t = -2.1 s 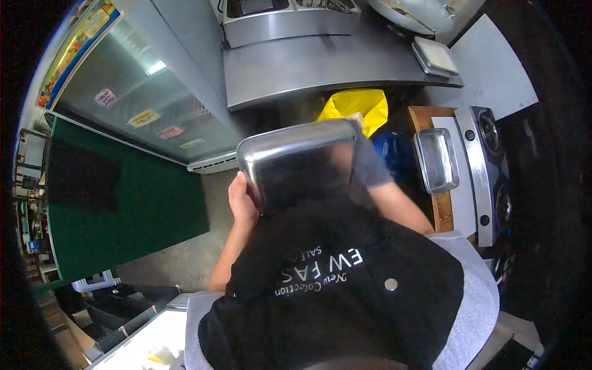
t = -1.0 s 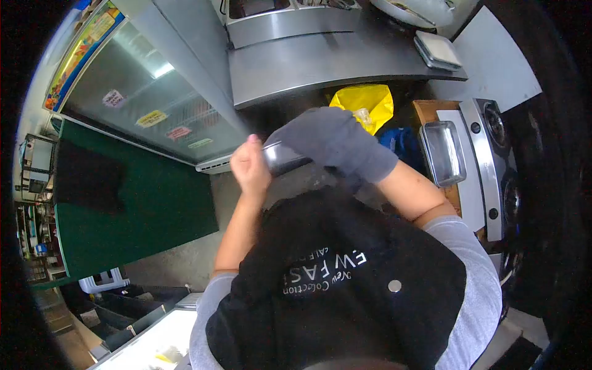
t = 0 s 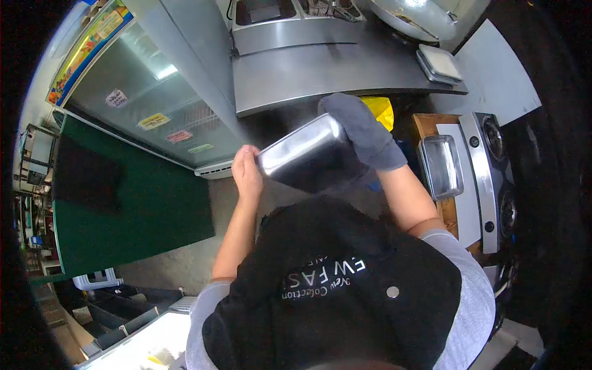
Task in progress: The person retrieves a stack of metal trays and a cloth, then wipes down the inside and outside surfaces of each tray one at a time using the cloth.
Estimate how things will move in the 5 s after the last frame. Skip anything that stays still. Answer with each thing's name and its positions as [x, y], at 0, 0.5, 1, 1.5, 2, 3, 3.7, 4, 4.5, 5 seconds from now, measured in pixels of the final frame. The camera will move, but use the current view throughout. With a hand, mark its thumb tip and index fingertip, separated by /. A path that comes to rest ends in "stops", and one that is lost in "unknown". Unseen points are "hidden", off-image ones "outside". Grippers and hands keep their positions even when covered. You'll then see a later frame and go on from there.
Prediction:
rectangular steel tray: [310, 157] [311, 170] [303, 162] [301, 131] [279, 124] [288, 169] [282, 157] [308, 154] [319, 154] [384, 139]
gray cloth: [363, 134] [333, 132] [367, 140] [312, 143] [296, 144] [370, 148] [350, 162] [341, 155] [347, 175] [367, 177]
left hand: [244, 143]/[257, 151] [266, 151]/[277, 169] [245, 158]/[263, 170] [249, 132]/[267, 131] [234, 139]/[250, 124] [220, 152]/[240, 155] [242, 162]/[255, 161] [267, 162]/[275, 155] [268, 155]/[283, 154] [347, 163]/[331, 144]
right hand: [333, 113]/[322, 102] [307, 139]/[281, 126] [344, 126]/[337, 123] [291, 152]/[287, 139] [280, 161]/[277, 145] [348, 111]/[336, 109] [333, 161]/[328, 141] [317, 147]/[312, 134] [308, 181]/[298, 174] [328, 175]/[325, 165]

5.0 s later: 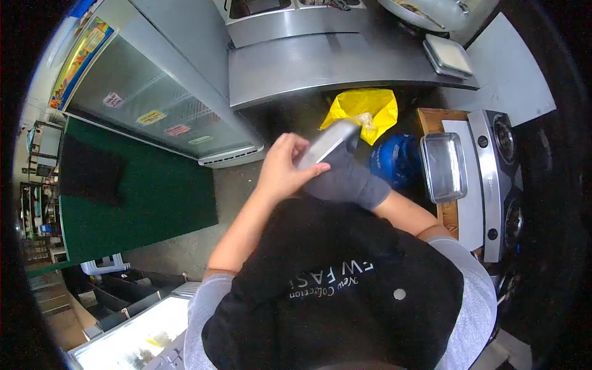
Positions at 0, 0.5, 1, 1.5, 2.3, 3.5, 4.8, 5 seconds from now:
rectangular steel tray: [327, 153] [350, 150] [316, 104] [272, 63] [270, 69] stops
rectangular steel tray: [444, 167] [444, 167] [444, 167] [444, 167] [444, 167] [443, 168] [414, 159] [380, 149]
gray cloth: [347, 180] [374, 177] [375, 140] [393, 117] [345, 128] [446, 256] [438, 197] [396, 189]
left hand: [322, 165]/[305, 145] [339, 174]/[328, 137] [266, 102]/[271, 98] [237, 67]/[243, 71] [244, 80]/[241, 87] [435, 129]/[435, 126] [384, 150]/[388, 150] [345, 149]/[350, 143]
right hand: [305, 177]/[302, 166] [327, 175]/[321, 160] [348, 130]/[352, 124] [377, 99]/[377, 92] [338, 118]/[335, 106] [445, 235]/[448, 236] [414, 189]/[412, 181] [367, 186]/[362, 178]

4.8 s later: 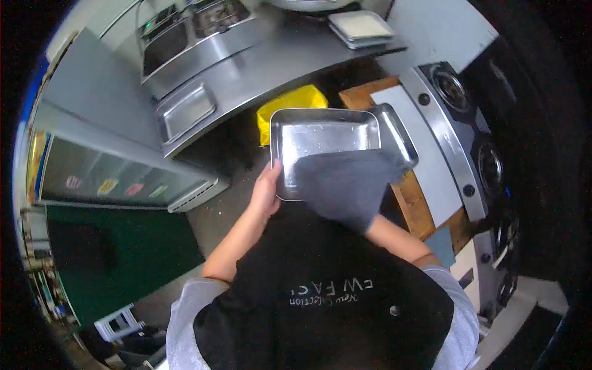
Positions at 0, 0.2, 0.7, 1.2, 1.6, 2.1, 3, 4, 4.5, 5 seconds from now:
rectangular steel tray: [324, 151] [275, 157] [190, 191] [160, 197] [167, 192] [192, 185] [169, 204] [184, 214] [198, 203] [206, 208]
gray cloth: [347, 185] [290, 194] [194, 205] [176, 215] [208, 195] [137, 180] [199, 189] [177, 199] [231, 177] [194, 184]
left hand: [277, 156]/[287, 154] [237, 171]/[246, 161] [168, 203]/[175, 192] [144, 211]/[153, 198] [148, 208]/[154, 196] [176, 196]/[184, 188] [160, 220]/[159, 204] [180, 221]/[174, 198] [183, 209]/[181, 198] [190, 208]/[189, 188]
right hand: [313, 187]/[308, 179] [259, 200]/[253, 194] [174, 213]/[170, 202] [156, 231]/[154, 226] [195, 196]/[195, 194] [135, 182]/[121, 153] [186, 194]/[179, 178] [164, 199]/[157, 186] [215, 166]/[215, 160] [177, 189]/[178, 180]

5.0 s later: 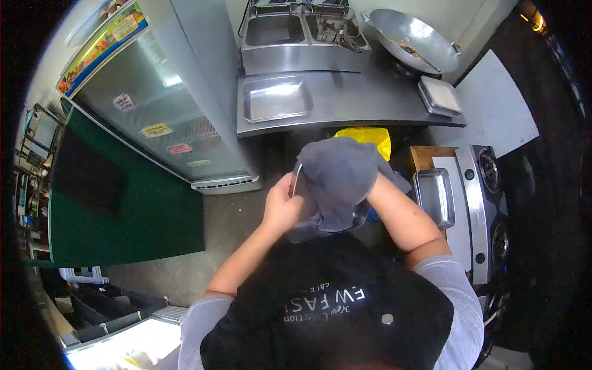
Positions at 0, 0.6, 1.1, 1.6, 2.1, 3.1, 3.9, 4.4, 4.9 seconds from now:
rectangular steel tray: [324, 203] [305, 204] [297, 201] [308, 175] [303, 193] [285, 192] [278, 176] [284, 171] [298, 156]
gray cloth: [339, 178] [307, 168] [339, 196] [364, 190] [336, 143] [364, 158] [300, 176] [304, 188] [298, 186]
left hand: [298, 197]/[304, 177] [278, 186]/[280, 171] [262, 202]/[271, 182] [265, 180]/[249, 155] [285, 159]/[288, 145] [247, 203]/[252, 187] [246, 181]/[249, 167] [238, 179]/[250, 169] [254, 172]/[266, 164]
right hand: [316, 174]/[316, 165] [284, 162]/[281, 158] [333, 181]/[337, 179] [353, 171]/[354, 174] [312, 154]/[314, 146] [364, 139]/[361, 126] [273, 177]/[272, 156] [288, 194]/[283, 175] [279, 200]/[266, 187]

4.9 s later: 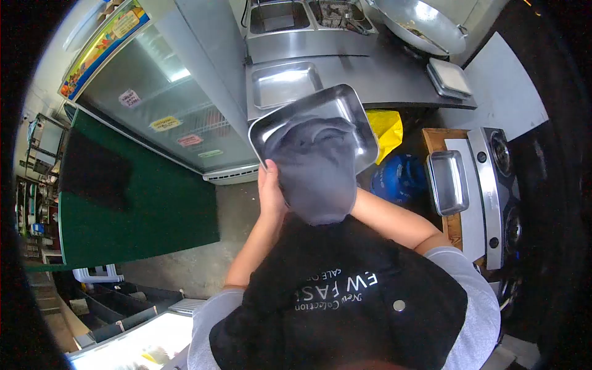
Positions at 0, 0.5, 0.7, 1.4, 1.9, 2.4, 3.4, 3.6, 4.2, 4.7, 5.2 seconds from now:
rectangular steel tray: [313, 139] [322, 141] [317, 143] [284, 154] [283, 130] [322, 130] [292, 131] [297, 133] [296, 131] [297, 156] [314, 162]
gray cloth: [314, 168] [318, 167] [313, 161] [321, 173] [329, 166] [320, 167] [388, 151] [353, 164] [315, 158] [328, 149] [361, 152]
left hand: [269, 156]/[280, 148] [275, 157]/[285, 151] [281, 157]/[284, 148] [256, 166]/[253, 152] [245, 143]/[251, 132] [280, 132]/[292, 132] [231, 149]/[243, 141] [243, 141]/[256, 135] [241, 137]/[258, 140] [272, 144]/[277, 155] [292, 148]/[289, 163]
right hand: [296, 184]/[282, 171] [302, 181]/[290, 169] [291, 167]/[284, 154] [305, 176]/[304, 168] [317, 152]/[321, 143] [299, 179]/[292, 169] [378, 129]/[375, 127] [330, 149]/[327, 134] [291, 150]/[293, 131] [307, 135]/[308, 126] [344, 149]/[346, 144]

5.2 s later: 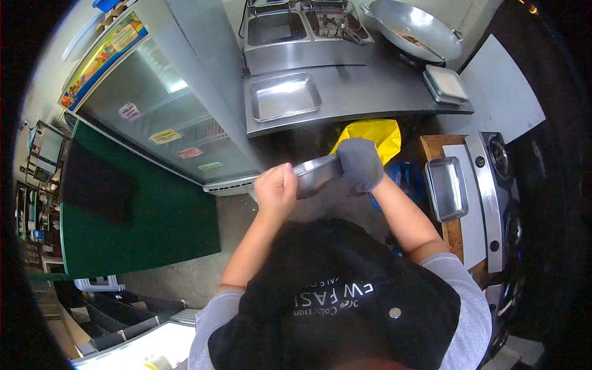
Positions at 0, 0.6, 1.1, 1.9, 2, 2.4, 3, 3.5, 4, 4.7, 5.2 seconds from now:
rectangular steel tray: [313, 176] [306, 186] [287, 181] [300, 196] [307, 197] [316, 197] [304, 197] [283, 183] [286, 149] [338, 181] [390, 180]
gray cloth: [359, 165] [344, 172] [364, 167] [339, 183] [337, 183] [362, 181] [350, 182] [353, 174] [326, 156] [370, 188] [420, 195]
left hand: [291, 164]/[288, 178] [282, 164]/[279, 183] [210, 161]/[221, 173] [278, 167]/[277, 170] [296, 173]/[289, 180] [295, 182]/[285, 193] [271, 183]/[271, 201] [224, 172]/[243, 175] [234, 150]/[258, 152] [310, 175]/[313, 195] [338, 201]/[350, 215]
right hand: [342, 162]/[345, 157] [332, 184]/[334, 175] [338, 167]/[340, 139] [320, 186]/[318, 181] [319, 187]/[318, 182] [345, 188]/[340, 177] [332, 195]/[330, 172] [337, 146]/[330, 140] [299, 158]/[304, 147] [345, 180]/[351, 163] [423, 154]/[414, 144]

